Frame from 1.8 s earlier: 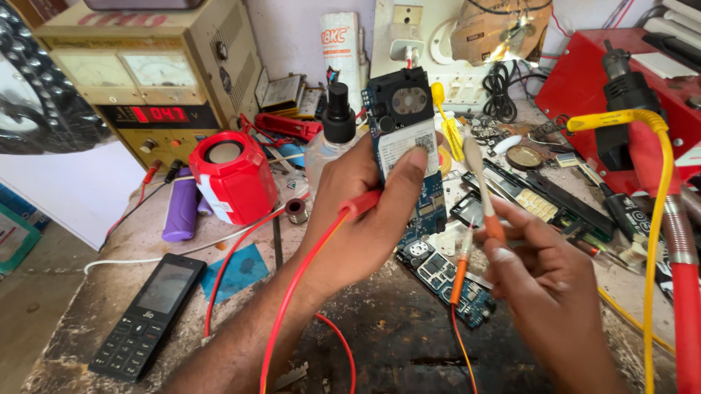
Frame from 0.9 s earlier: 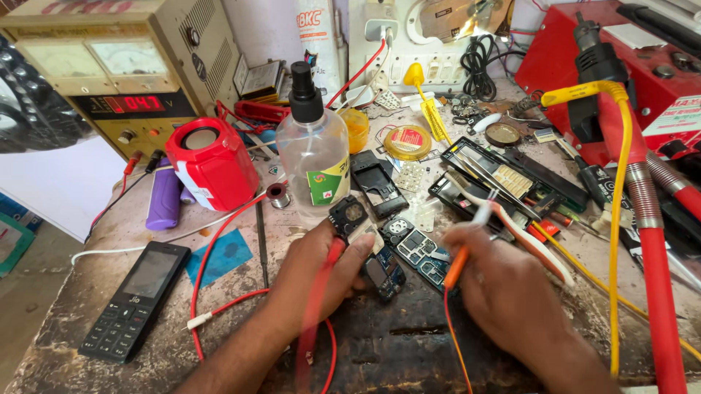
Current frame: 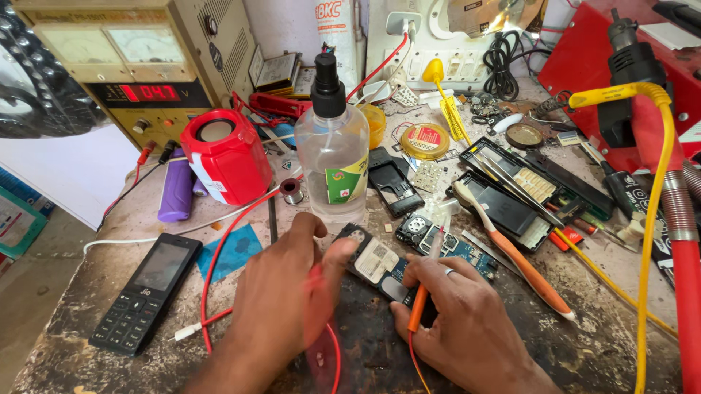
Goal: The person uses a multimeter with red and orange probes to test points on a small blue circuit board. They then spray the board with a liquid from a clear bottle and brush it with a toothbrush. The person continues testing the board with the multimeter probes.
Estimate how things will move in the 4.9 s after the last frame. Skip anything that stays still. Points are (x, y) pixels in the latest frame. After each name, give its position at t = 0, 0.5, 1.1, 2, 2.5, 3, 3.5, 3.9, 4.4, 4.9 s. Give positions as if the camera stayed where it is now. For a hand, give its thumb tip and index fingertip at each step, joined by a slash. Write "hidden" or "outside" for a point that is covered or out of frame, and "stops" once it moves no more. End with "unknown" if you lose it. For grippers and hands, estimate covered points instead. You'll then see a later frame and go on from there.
blue circuit board with white label: (380, 266) (397, 280) (395, 279) (387, 271) (387, 272) (384, 269) stops
red test probe: (317, 282) (323, 273) (315, 279) (352, 286) (347, 298) (348, 303) stops
orange test probe: (424, 287) (484, 280) (556, 296) (540, 298) (515, 244) (506, 270) (506, 287) (503, 269) stops
left hand: (350, 249)/(319, 237) (394, 283)/(380, 277) (375, 300)/(375, 277) (391, 311)/(390, 287) (392, 315)/(382, 293) stops
right hand: (394, 308)/(410, 278) (456, 286)/(447, 254) (513, 274)/(511, 264) (498, 295)/(494, 277) (476, 267)/(463, 259) (461, 284)/(453, 273) (459, 284)/(448, 268) (461, 291)/(454, 272) stops

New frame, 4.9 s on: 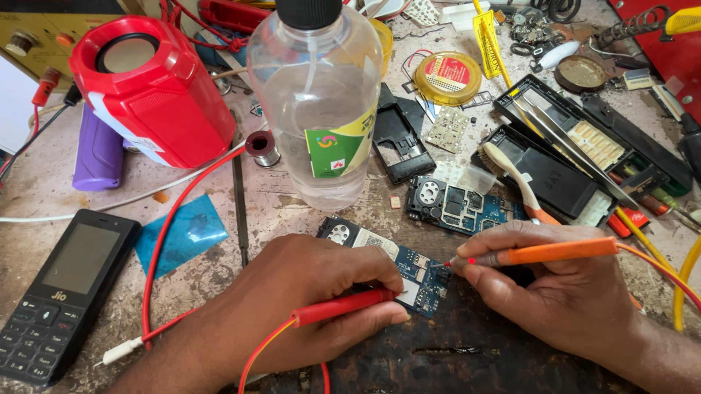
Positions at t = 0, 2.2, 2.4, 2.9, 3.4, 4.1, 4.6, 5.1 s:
blue circuit board with white label: (389, 255) (388, 254) (388, 254) (389, 254) (389, 253) (406, 272) (401, 272) (385, 256)
red test probe: (345, 305) (346, 306) (346, 306) (346, 307) (344, 306) (349, 306) (355, 297) (367, 329)
orange test probe: (539, 254) (541, 253) (540, 252) (542, 253) (540, 253) (504, 297) (480, 291) (472, 285)
left hand: (400, 323)/(391, 294) (400, 323)/(393, 294) (398, 323)/(391, 294) (400, 325)/(393, 295) (398, 324)/(391, 294) (411, 306)/(398, 267) (408, 305)/(405, 264) (406, 306)/(399, 270)
right hand: (479, 277)/(469, 255) (481, 276)/(469, 253) (480, 277)/(471, 253) (482, 277)/(472, 254) (482, 276)/(471, 254) (459, 299)/(457, 260) (427, 317)/(451, 258) (421, 317)/(452, 258)

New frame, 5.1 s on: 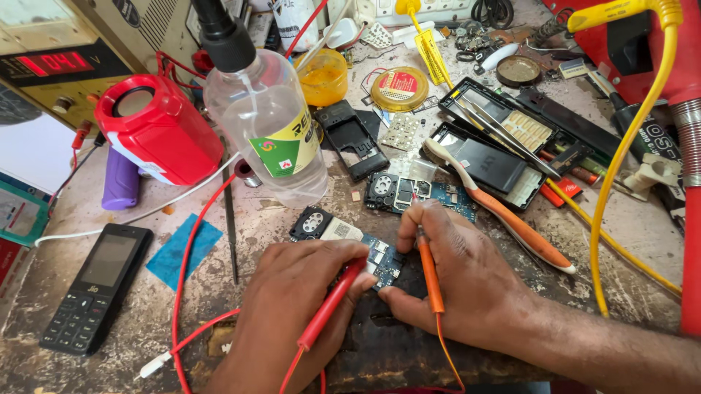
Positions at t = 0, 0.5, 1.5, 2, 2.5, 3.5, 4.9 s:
blue circuit board with white label: (348, 242) (349, 254) (377, 235) (380, 235) (386, 240) stops
red test probe: (333, 302) (292, 283) (251, 209) (328, 234) (344, 226) (355, 244) (356, 253)
orange test probe: (428, 263) (433, 257) (438, 263) (432, 249) (476, 224) (503, 218) (487, 224)
left hand: (367, 282)/(358, 251) (329, 262)/(317, 250) (291, 196)/(287, 187) (368, 238)/(364, 224) (380, 235)/(373, 221) (386, 251)/(384, 231) (392, 252)/(381, 233)
right hand: (389, 295)/(407, 240) (388, 269)/(405, 227) (399, 281)/(413, 226) (382, 282)/(410, 214) (438, 221)/(433, 205) (450, 227)/(445, 212) (436, 242)/(434, 232)

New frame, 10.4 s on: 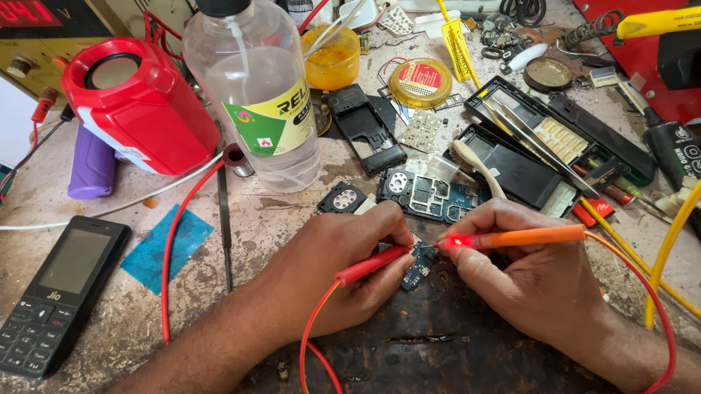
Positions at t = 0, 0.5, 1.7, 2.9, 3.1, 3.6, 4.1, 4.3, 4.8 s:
red test probe: (375, 264) (373, 264) (374, 264) (374, 263) (373, 263) (373, 263) (364, 253) stops
left hand: (410, 267)/(401, 241) (409, 267)/(400, 241) (409, 267)/(401, 241) (411, 266)/(402, 240) (409, 267)/(400, 241) (410, 267)/(401, 240) (404, 257)/(395, 235) stops

